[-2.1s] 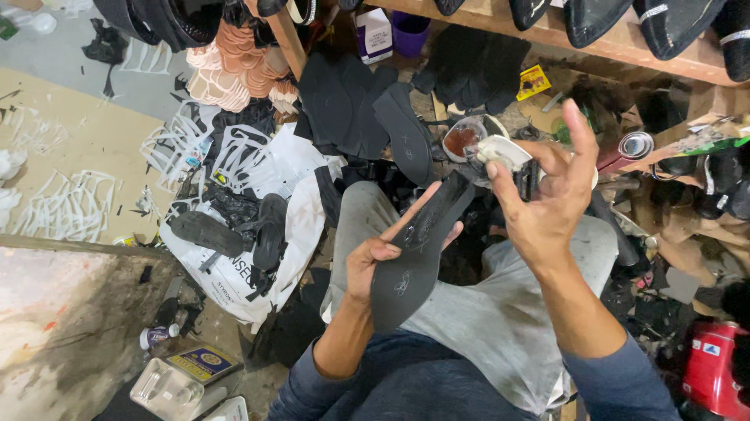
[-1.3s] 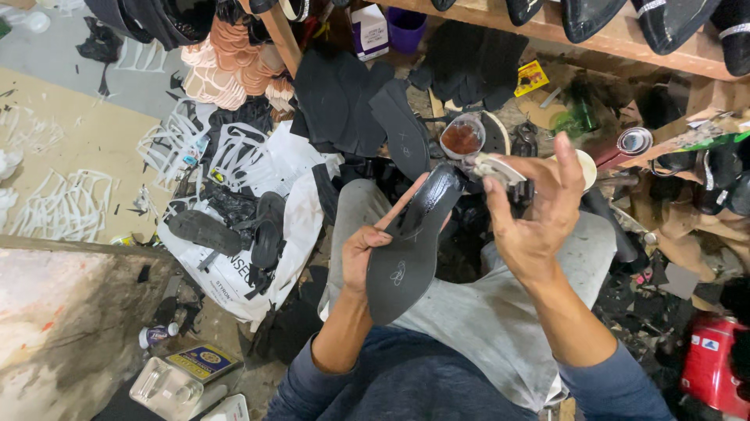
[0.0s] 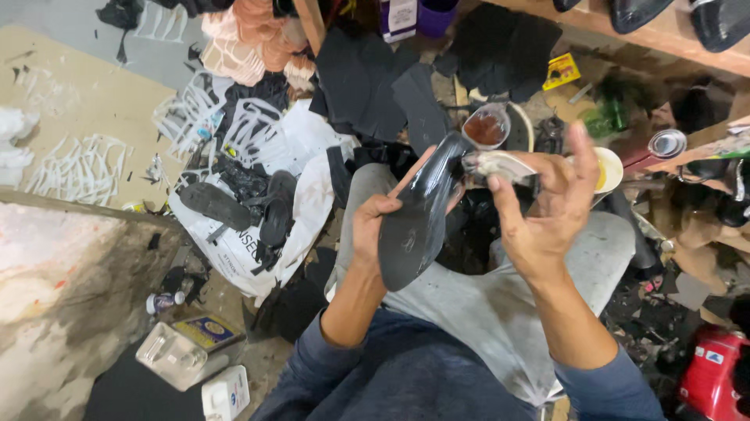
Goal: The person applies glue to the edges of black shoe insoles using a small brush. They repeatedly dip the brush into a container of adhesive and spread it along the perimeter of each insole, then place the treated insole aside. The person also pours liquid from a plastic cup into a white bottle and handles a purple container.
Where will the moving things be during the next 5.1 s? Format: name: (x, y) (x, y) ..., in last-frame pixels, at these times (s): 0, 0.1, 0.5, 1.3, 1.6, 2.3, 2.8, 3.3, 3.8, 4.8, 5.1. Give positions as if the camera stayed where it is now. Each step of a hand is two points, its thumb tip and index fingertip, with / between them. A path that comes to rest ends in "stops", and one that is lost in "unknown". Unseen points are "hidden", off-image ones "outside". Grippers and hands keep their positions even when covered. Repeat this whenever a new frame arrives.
small white glue brush: (502, 166) (458, 191) (443, 228) (435, 211) (441, 205) (389, 243) (486, 210) (502, 116) (485, 115) (506, 173) (542, 146)
black shoe insole: (420, 215) (426, 207) (420, 181) (444, 190) (428, 192) (336, 212) (342, 168) hidden hidden hidden hidden
black shoe insole: (421, 108) (421, 108) (421, 108) (421, 108) (421, 108) (421, 108) (421, 108) (418, 98) (410, 121) (461, 219) (467, 236)
left hand: (391, 207)/(435, 152) (396, 195)/(438, 145) (385, 154)/(424, 119) (376, 155)/(453, 142) (394, 163)/(433, 135) (306, 203)/(323, 176) (314, 170)/(303, 163) (436, 132)/(401, 106) (400, 130)/(401, 105) (436, 204)/(482, 155) (436, 229)/(493, 168)
right hand: (494, 179)/(573, 135) (460, 204)/(520, 158) (444, 231)/(473, 193) (437, 224)/(483, 179) (439, 226)/(479, 183) (396, 258)/(426, 200) (479, 219)/(529, 183) (499, 127)/(540, 81) (489, 128)/(505, 79) (500, 185)/(565, 137) (529, 164)/(623, 112)

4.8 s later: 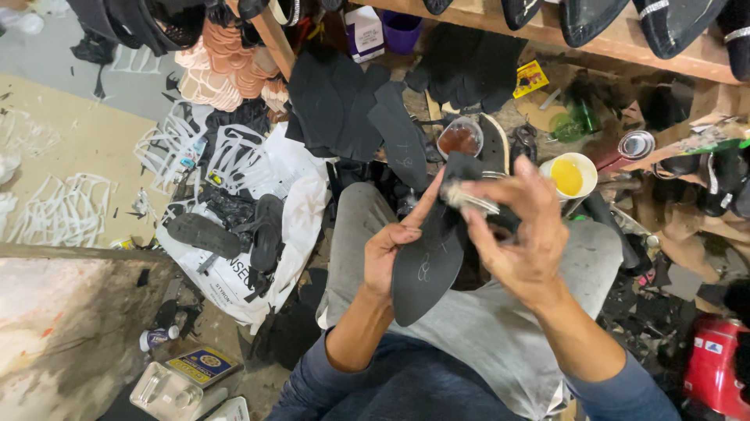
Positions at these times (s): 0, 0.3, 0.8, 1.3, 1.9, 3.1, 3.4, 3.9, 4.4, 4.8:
small white glue brush: (471, 199) (503, 170) (512, 188) (478, 224) (416, 305) (445, 231) (409, 301) (443, 225) (445, 214) (392, 280)
black shoe insole: (431, 248) (437, 266) (426, 270) (427, 258) (402, 217) (426, 227) (402, 215) (412, 227) (406, 225) (342, 199)
left hand: (407, 233)/(449, 179) (408, 259)/(460, 192) (399, 253)/(452, 194) (399, 241)/(446, 186) (378, 191)/(406, 151) (387, 198)/(436, 176) (381, 204)/(407, 157) (387, 218)/(421, 167) (376, 222)/(409, 174) (315, 209)/(318, 159)
right hand: (469, 208)/(521, 163) (494, 186)/(575, 135) (505, 197)/(584, 154) (478, 230)/(535, 201) (419, 302)/(461, 273) (445, 236)/(492, 194) (418, 292)/(446, 260) (437, 229)/(485, 182) (449, 218)/(490, 181) (400, 286)/(440, 237)

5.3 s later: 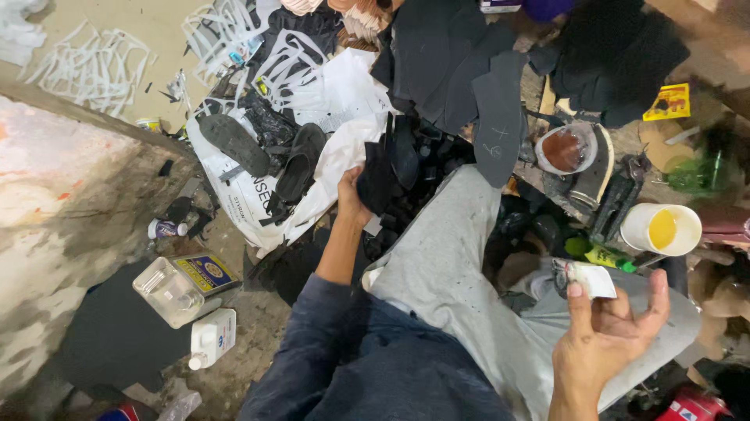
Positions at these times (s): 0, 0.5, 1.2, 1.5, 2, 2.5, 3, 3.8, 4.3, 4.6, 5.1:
small white glue brush: (586, 278) (606, 206) (589, 141) (643, 185) (664, 249) (553, 316) (534, 328) (668, 261) (644, 176) (571, 147) (626, 192)
black shoe insole: (499, 117) (506, 98) (484, 183) (511, 237) (535, 310) (543, 303) (535, 276) (517, 307) (463, 241) (445, 250) (509, 248)
left hand: (355, 158)/(374, 152) (514, 148)/(486, 107) (462, 172)/(488, 144) (496, 208)/(530, 170) (532, 268)/(580, 225) (494, 219)/(592, 226) (512, 213)/(579, 203) (495, 276)/(576, 226) (444, 214)/(483, 180) (426, 226)/(467, 195) (480, 229)/(543, 187)
right hand: (570, 288)/(654, 279) (592, 215)/(674, 192) (582, 152)/(641, 103) (623, 195)/(749, 168) (637, 253)/outside (544, 310)/(679, 317) (513, 329)/(604, 328) (647, 259)/outside (616, 189)/(715, 157) (567, 157)/(613, 109) (608, 204)/(729, 171)

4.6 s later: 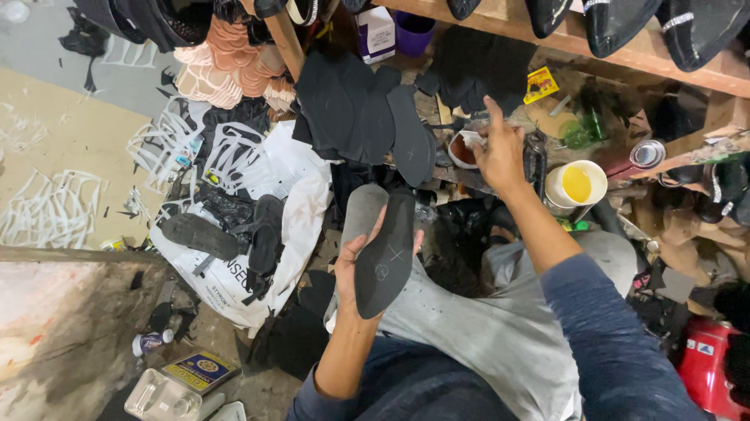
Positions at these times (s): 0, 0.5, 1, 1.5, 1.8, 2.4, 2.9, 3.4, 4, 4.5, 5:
small white glue brush: (472, 139) (498, 157) (492, 237) (480, 231) (501, 199) (449, 251) (492, 211) (527, 228) (503, 159) (476, 138) (483, 136)
black shoe insole: (386, 255) (427, 233) (443, 208) (448, 218) (449, 244) (442, 231) (335, 261) (344, 197) hidden hidden hidden
black shoe insole: (410, 136) (410, 136) (410, 136) (410, 136) (410, 136) (410, 136) (410, 136) (410, 136) (413, 131) (417, 117) (418, 131)
left hand: (363, 240)/(390, 203) (397, 224)/(439, 175) (413, 213)/(444, 149) (421, 218)/(452, 158) (424, 237)/(464, 185) (388, 197)/(456, 180) (301, 249)/(332, 229) (310, 198)/(298, 187) (419, 145)/(399, 119) (437, 151)/(417, 115) (423, 134)/(407, 105)
right hand: (474, 148)/(488, 100) (491, 171)/(555, 117) (487, 246)/(560, 214) (473, 238)/(539, 202) (493, 205)/(557, 167) (447, 258)/(489, 220) (487, 226)/(545, 190) (516, 239)/(570, 209) (498, 170)/(540, 130) (477, 147)/(488, 103) (485, 144)/(499, 100)

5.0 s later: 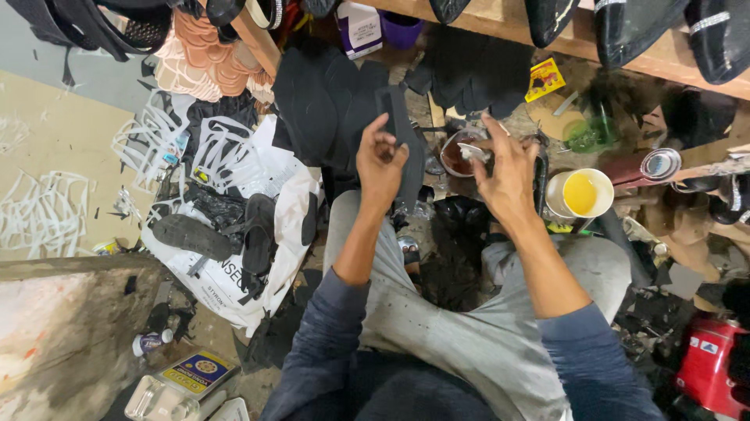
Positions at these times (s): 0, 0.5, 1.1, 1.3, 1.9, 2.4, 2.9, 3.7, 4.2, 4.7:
small white glue brush: (472, 152) (490, 198) (455, 298) (472, 297) (434, 339) (494, 311) (501, 283) (441, 345) (454, 306) (440, 328)
black shoe insole: (402, 143) (416, 272) (417, 313) (426, 318) (435, 292) (405, 296) (403, 338) (407, 274) (416, 289) (398, 274)
left hand: (408, 147)/(390, 114) (396, 260)/(427, 200) (382, 277)/(437, 245) (370, 266)/(449, 241) (363, 255)/(451, 234) (375, 285)/(427, 223) (361, 331)/(438, 255) (369, 275)/(408, 203) (383, 294)/(423, 208) (364, 278)/(401, 206)
right hand: (476, 158)/(489, 114) (483, 210)/(559, 159) (461, 291)/(517, 277) (462, 299)/(526, 291) (432, 341)/(476, 335) (495, 309)/(593, 300) (501, 282)/(592, 260) (446, 336)/(502, 358) (448, 302)/(500, 287) (440, 323)/(479, 319)

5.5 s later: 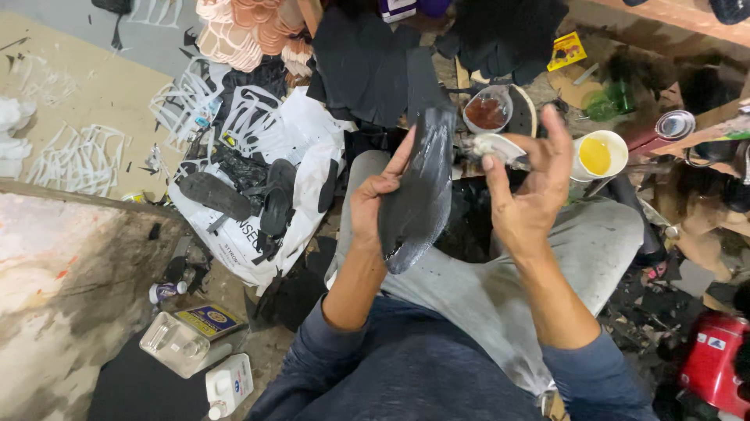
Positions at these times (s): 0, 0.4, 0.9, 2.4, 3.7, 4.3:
small white glue brush: (495, 147) (528, 165) (535, 209) (530, 161) (486, 166) (568, 142)
black shoe insole: (418, 193) (337, 221) hidden hidden hidden hidden
black shoe insole: (423, 82) (423, 82) (423, 82) (366, 254) (455, 183) (483, 222)
left hand: (390, 185)/(420, 130) (307, 212)/(323, 186) (351, 137)/(346, 117) (348, 242)/(366, 201) (428, 182)/(470, 137) (443, 219)/(497, 167)
right hand: (486, 160)/(547, 120) (514, 176)/(577, 141) (524, 218)/(579, 193) (521, 173)/(570, 136) (482, 179)/(540, 123) (544, 156)/(632, 107)

